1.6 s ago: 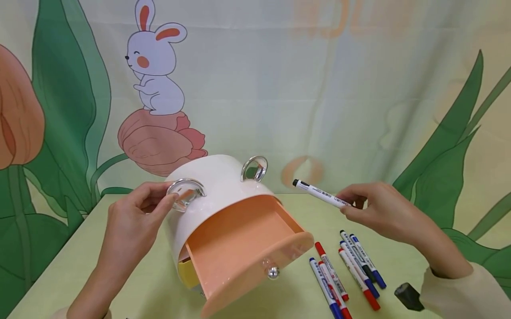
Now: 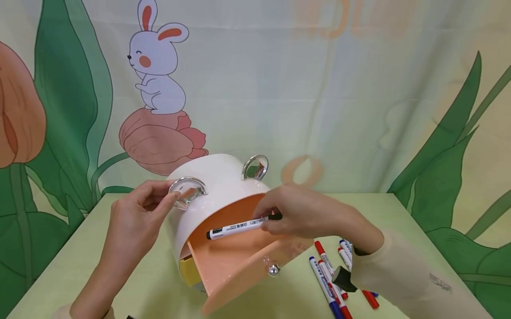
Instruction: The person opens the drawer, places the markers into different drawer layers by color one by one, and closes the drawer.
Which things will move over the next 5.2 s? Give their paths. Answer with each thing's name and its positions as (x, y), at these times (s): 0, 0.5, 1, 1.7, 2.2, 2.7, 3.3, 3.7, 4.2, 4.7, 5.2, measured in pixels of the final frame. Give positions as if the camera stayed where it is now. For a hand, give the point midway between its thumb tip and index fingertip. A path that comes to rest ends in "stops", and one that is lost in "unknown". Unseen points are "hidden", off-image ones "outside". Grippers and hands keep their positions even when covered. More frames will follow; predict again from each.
white marker with black cap: (244, 226) (241, 236) (247, 254) (229, 275) stops
right hand: (256, 220) (248, 220) (248, 214) (283, 202) (311, 199) (332, 200) (345, 213) (349, 231) (346, 244) (343, 247) (343, 249)

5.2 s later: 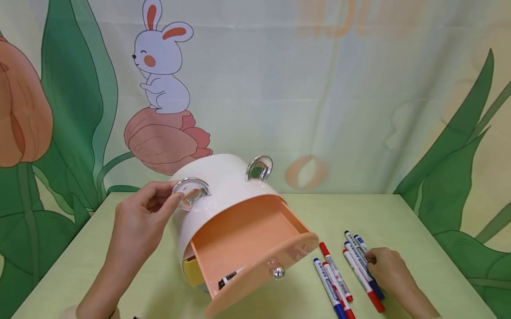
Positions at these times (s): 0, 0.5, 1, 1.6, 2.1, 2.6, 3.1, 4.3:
white marker with black cap and bold label: (360, 253) (360, 251) (359, 252) (365, 247) (371, 238) (375, 227) (368, 216) (340, 196)
white marker with blue cap: (363, 245) (359, 246) (362, 245) (368, 252) (373, 258) stops
right hand: (347, 250) (346, 249) (347, 250) (352, 248) (360, 240) (365, 230) (362, 222) (340, 203)

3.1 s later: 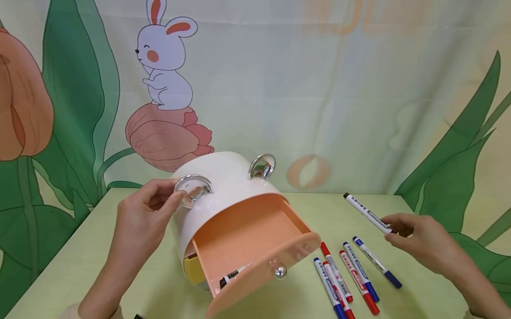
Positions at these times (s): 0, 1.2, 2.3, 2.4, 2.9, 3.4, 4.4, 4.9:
white marker with black cap and bold label: (370, 216) (343, 196) (297, 203) (292, 207) (269, 220) (262, 232) (248, 238) (251, 251)
right hand: (363, 223) (342, 203) (303, 206) (300, 207) (283, 212) (274, 214) (264, 213) (277, 208)

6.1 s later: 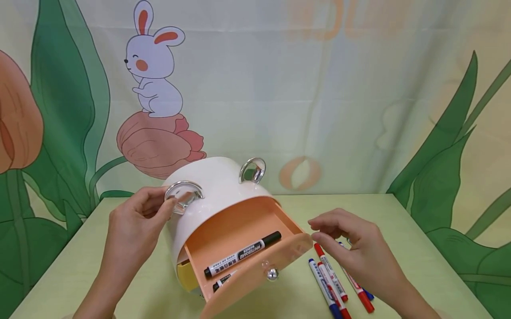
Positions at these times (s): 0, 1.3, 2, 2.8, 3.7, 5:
orange drawer with silver knob: (248, 256) (248, 256) (247, 257) (247, 256) (242, 246) (230, 230)
right hand: (299, 223) (278, 251) (267, 261) (260, 262) (250, 247) (235, 224)

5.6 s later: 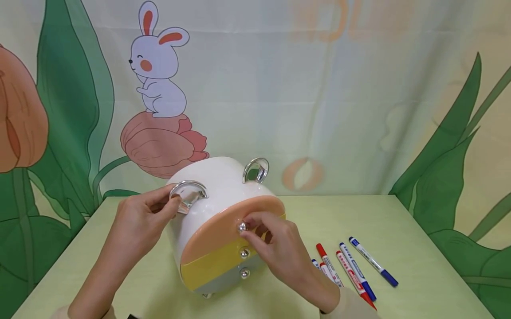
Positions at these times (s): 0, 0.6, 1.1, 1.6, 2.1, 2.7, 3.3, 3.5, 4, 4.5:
yellow drawer with silver knob: (227, 258) (227, 258) (227, 258) (227, 258) (232, 255) (232, 255) (238, 259) (240, 261) (244, 265) (247, 270)
right hand: (237, 222) (237, 222) (241, 225) (241, 241) (237, 244) (239, 245) (244, 252) (246, 256) (251, 265) (256, 274)

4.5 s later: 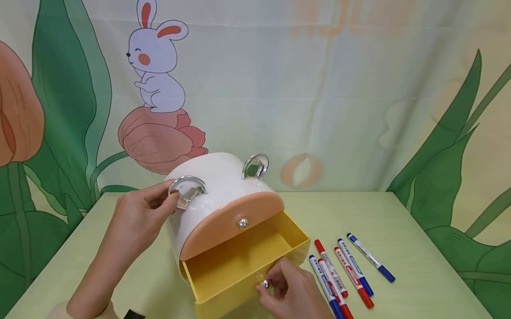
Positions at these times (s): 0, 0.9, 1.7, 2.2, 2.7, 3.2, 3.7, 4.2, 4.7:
right hand: (255, 270) (265, 285) (268, 286) (267, 287) (268, 287) (291, 278) (315, 271) (331, 267) (342, 264)

